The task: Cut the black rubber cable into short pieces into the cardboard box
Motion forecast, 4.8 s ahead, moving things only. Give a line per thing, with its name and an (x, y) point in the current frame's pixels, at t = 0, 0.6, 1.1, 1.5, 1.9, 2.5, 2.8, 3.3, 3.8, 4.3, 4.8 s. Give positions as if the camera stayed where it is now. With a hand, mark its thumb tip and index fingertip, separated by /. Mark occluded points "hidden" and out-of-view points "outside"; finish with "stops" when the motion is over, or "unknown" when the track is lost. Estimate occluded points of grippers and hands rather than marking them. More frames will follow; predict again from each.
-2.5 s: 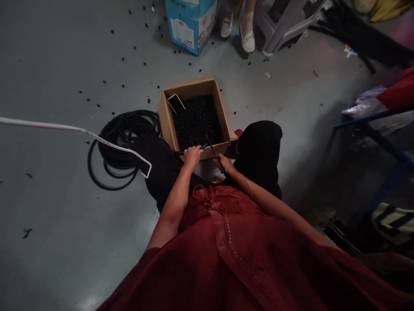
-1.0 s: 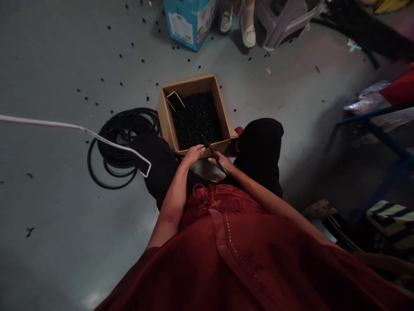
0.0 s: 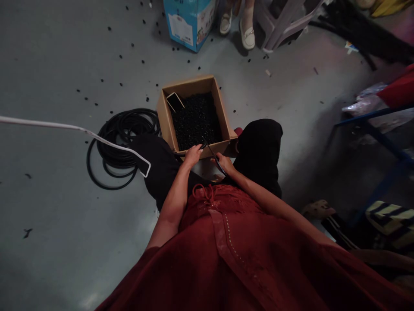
black scissors: (214, 155) (214, 155) (213, 156) (213, 156) (213, 156) (214, 155) (220, 153) (222, 151) (230, 133) (303, 117) (296, 118)
coiled black rubber cable: (202, 148) (199, 148) (200, 148) (201, 149) (202, 149) (202, 148) (204, 148) (210, 154) (202, 148) (169, 134) (151, 168)
left hand: (201, 150)/(203, 145) (199, 149)/(200, 145) (201, 150)/(202, 146) (202, 152)/(204, 148) (203, 152)/(205, 149) (202, 151)/(203, 148) (203, 152)/(205, 148) (210, 158)/(211, 154) (192, 150)/(192, 145) (150, 126)/(136, 121) (120, 163)/(111, 159)
right hand: (212, 160)/(214, 160) (210, 161)/(212, 157) (210, 163)/(212, 159) (208, 162)/(212, 159) (210, 161)/(213, 160) (213, 160)/(214, 161) (213, 154)/(215, 156) (212, 152)/(218, 149) (217, 142)/(224, 135) (278, 129)/(287, 116) (276, 128)/(283, 116)

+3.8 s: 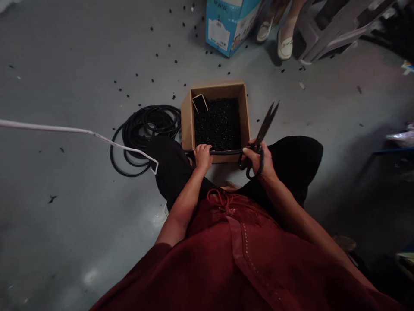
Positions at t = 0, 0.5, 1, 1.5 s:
black scissors: (258, 143) (355, 140) (345, 139) (267, 140)
coiled black rubber cable: (223, 152) (196, 133) (174, 163) (129, 194)
left hand: (211, 152)/(212, 147) (178, 123)/(166, 116) (144, 153)/(137, 148) (102, 168)/(98, 164)
right hand: (243, 149)/(250, 143) (319, 147)/(333, 135) (316, 146)/(327, 134) (253, 148)/(258, 142)

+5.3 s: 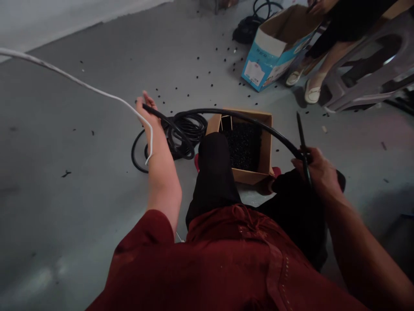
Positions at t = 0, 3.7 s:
black scissors: (304, 153) (309, 167)
coiled black rubber cable: (178, 128) (193, 137)
right hand: (294, 160)/(300, 152) (309, 180)/(304, 169)

